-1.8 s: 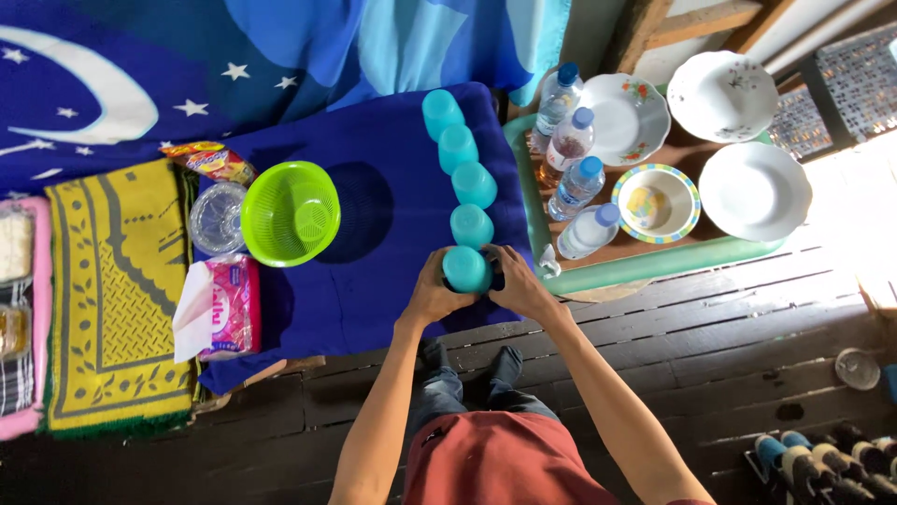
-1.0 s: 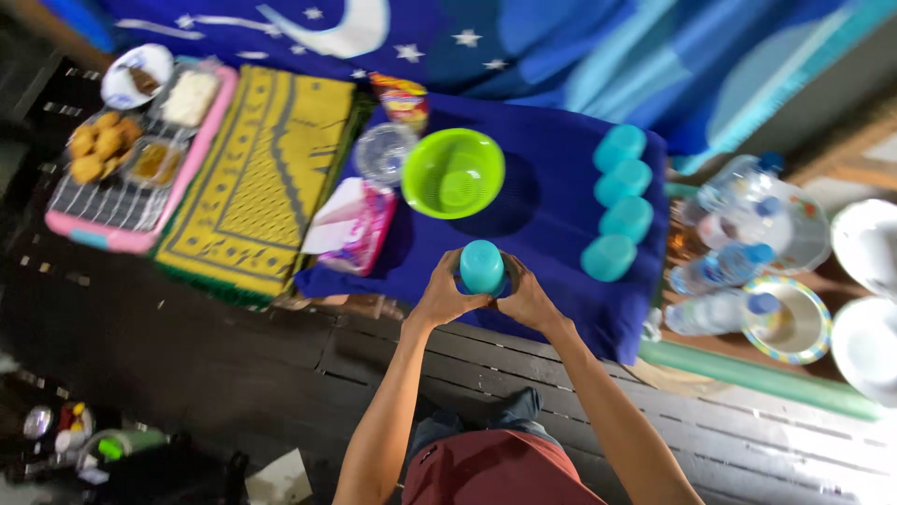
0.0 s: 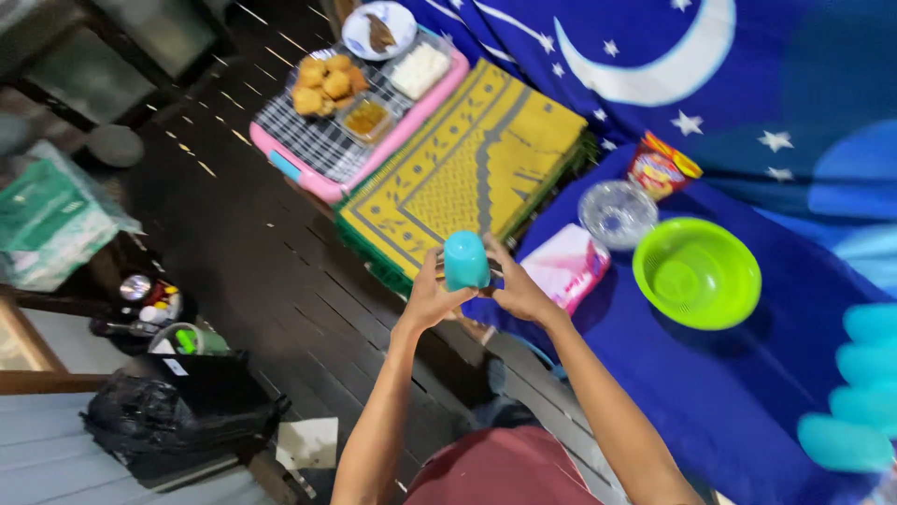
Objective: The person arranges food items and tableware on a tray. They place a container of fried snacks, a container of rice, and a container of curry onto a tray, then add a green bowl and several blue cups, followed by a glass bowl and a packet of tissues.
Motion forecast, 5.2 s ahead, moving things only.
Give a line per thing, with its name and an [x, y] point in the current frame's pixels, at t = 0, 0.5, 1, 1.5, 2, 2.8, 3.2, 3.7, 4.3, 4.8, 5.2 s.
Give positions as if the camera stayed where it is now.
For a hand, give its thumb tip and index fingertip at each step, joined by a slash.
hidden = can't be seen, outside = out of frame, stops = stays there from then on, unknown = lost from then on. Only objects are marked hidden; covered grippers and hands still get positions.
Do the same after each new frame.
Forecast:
turquoise plastic cup: [465, 261] [422, 210] [360, 178] [342, 166] [368, 133] [444, 85] [458, 84] [463, 86] [462, 83] [467, 73] [467, 73]
left hand: [474, 292]/[450, 248] [433, 234]/[406, 200] [363, 199]/[344, 164] [339, 187]/[331, 151] [363, 151]/[357, 116] [436, 98]/[443, 67] [447, 95]/[456, 66] [450, 95]/[459, 66] [450, 95]/[457, 61] [433, 95]/[434, 69] [453, 159]/[463, 151]
right hand: [479, 296]/[487, 235] [434, 241]/[444, 178] [367, 206]/[382, 152] [341, 190]/[367, 148] [364, 158]/[394, 120] [439, 104]/[471, 74] [452, 99]/[482, 72] [458, 104]/[487, 76] [456, 104]/[486, 86] [445, 130]/[470, 134] [462, 171]/[481, 174]

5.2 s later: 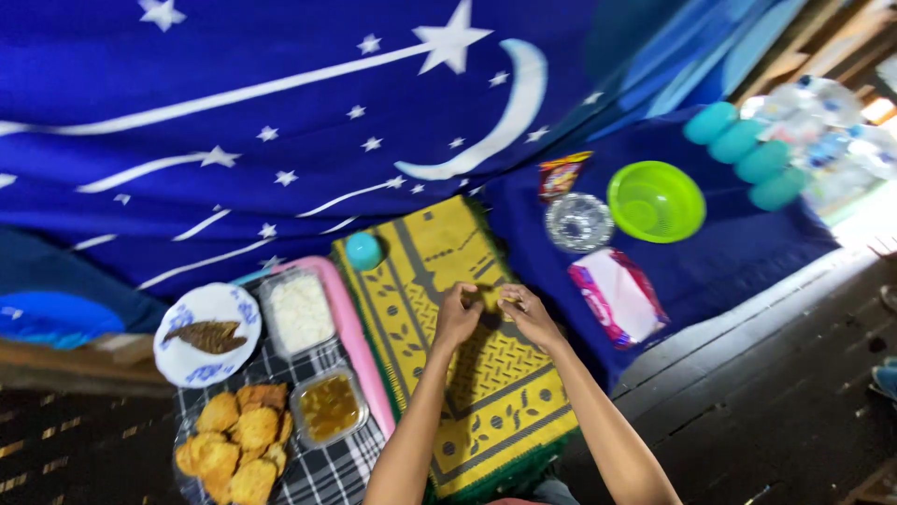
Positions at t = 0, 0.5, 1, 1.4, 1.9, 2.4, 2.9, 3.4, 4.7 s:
green plastic colander bowl: [656, 202] [656, 202] [656, 202] [656, 202] [656, 202] [656, 202] [664, 188] [699, 159] [509, 396]
left hand: [479, 304]/[473, 289] [605, 326]/[597, 311] [704, 334]/[694, 320] [744, 296]/[735, 282] [706, 239]/[697, 227] [672, 213]/[661, 202] [657, 202]/[634, 186] [685, 174]/[663, 162] [493, 466]/[471, 453]
right hand: [500, 302]/[503, 286] [638, 322]/[630, 305] [753, 335]/[737, 318] [773, 301]/[758, 287] [744, 234]/[729, 226] [723, 199]/[716, 193] [707, 176]/[705, 163] [749, 144]/[740, 135] [552, 368]/[528, 343]

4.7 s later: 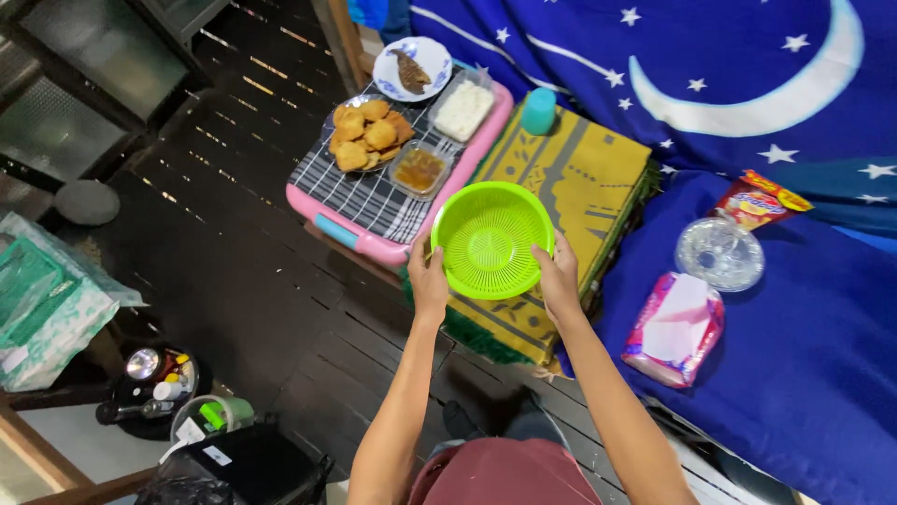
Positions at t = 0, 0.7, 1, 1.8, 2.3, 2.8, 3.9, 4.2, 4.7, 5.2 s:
green plastic colander bowl: [492, 241] [397, 212] [377, 199] [362, 191] [363, 192] [361, 187] [470, 189] [500, 179] [512, 177] [566, 147]
left hand: [438, 247]/[437, 231] [351, 219]/[348, 208] [335, 200]/[334, 191] [325, 186]/[324, 174] [327, 183]/[324, 173] [328, 182]/[329, 173] [432, 196]/[435, 180] [461, 190]/[462, 171] [477, 190]/[473, 173] [532, 165]/[531, 150]
right hand: [534, 245]/[540, 223] [434, 213]/[433, 198] [409, 202]/[413, 188] [393, 202]/[406, 195] [404, 206]/[419, 201] [398, 205]/[407, 201] [497, 224]/[510, 222] [514, 222]/[530, 226] [525, 217]/[545, 223] [578, 187]/[590, 188]

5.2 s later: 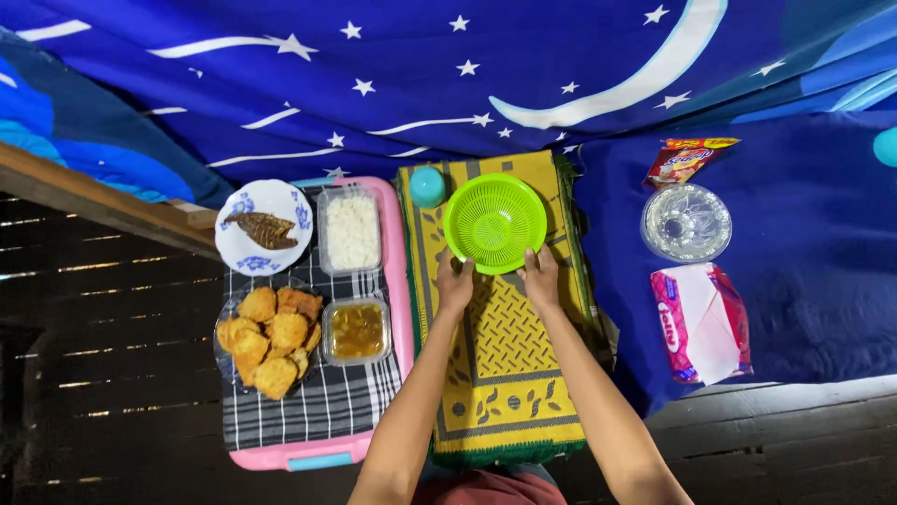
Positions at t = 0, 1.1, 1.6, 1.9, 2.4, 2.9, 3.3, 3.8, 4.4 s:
green plastic colander bowl: [495, 223] [517, 189] stops
left hand: [471, 257]/[456, 237] [465, 264]/[449, 245] [548, 330]/[549, 306] [647, 354]/[651, 333] [830, 372]/[825, 361] outside outside outside outside
right hand: [529, 247]/[535, 234] [556, 249]/[557, 241] [615, 347]/[615, 329] [713, 378]/[713, 359] [878, 421]/[872, 404] outside outside outside outside

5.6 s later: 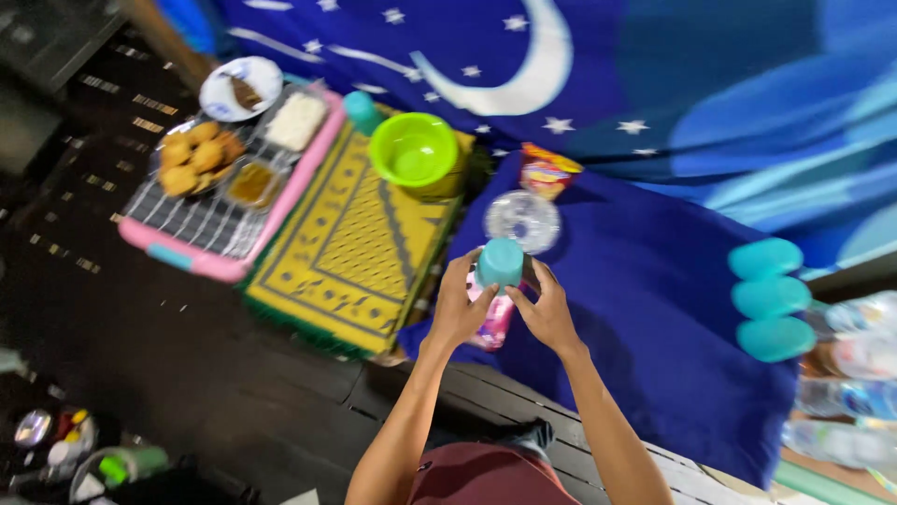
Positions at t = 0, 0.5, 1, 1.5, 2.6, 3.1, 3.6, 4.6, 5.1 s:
turquoise plastic cup: [499, 264] [336, 266] [308, 224] [312, 194] [324, 148] [329, 148] [334, 149] [342, 140] [342, 140]
left hand: [496, 289]/[479, 250] [342, 287]/[320, 257] [308, 242]/[293, 214] [310, 210]/[303, 186] [323, 168]/[324, 143] [322, 168]/[324, 141] [326, 167]/[320, 144] [359, 216]/[359, 181] [470, 350]/[489, 318]
right hand: [507, 288]/[521, 256] [353, 286]/[364, 252] [324, 243]/[343, 221] [325, 213]/[342, 195] [328, 158]/[344, 149] [340, 163]/[355, 152] [348, 167]/[366, 160] [384, 226]/[402, 218] [501, 374]/[516, 364]

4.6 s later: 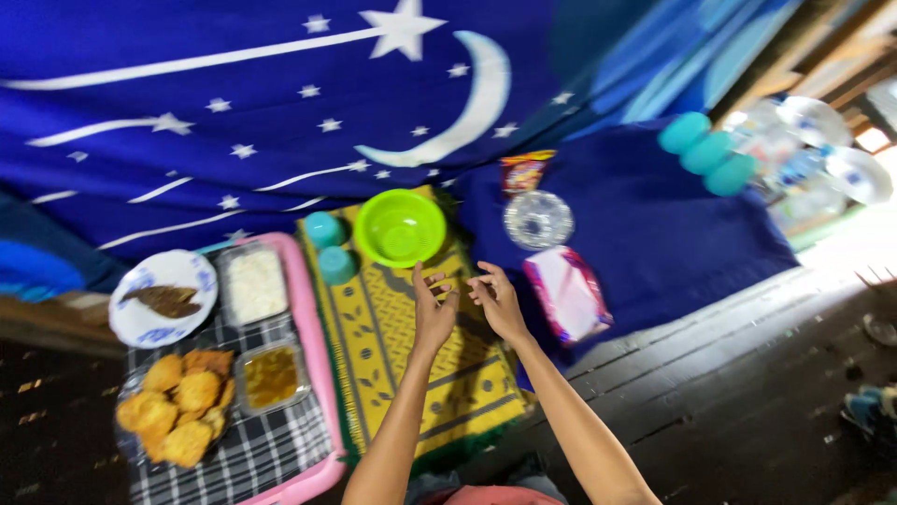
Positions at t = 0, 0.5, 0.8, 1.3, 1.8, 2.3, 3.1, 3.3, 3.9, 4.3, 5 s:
turquoise plastic cup: [730, 174] [730, 174] [730, 174] [730, 174] [730, 174] [730, 174] [746, 149] [754, 146] [717, 163] [642, 232] [478, 339]
left hand: [453, 291]/[420, 263] [637, 312]/[624, 280] [691, 311]/[680, 282] [735, 250]/[728, 229] [720, 205]/[711, 188] [716, 174]/[701, 160] [748, 162]/[730, 146] [762, 155]/[744, 140] [729, 179]/[704, 165] [661, 251]/[631, 241] [494, 355]/[461, 351]
right hand: [478, 282]/[480, 265] [673, 308]/[669, 294] [719, 309]/[711, 299] [748, 263]/[742, 256] [739, 217]/[733, 213] [730, 180]/[732, 172] [747, 166]/[748, 147] [753, 164]/[751, 143] [719, 181]/[708, 160] [647, 243]/[630, 214] [496, 337]/[475, 312]

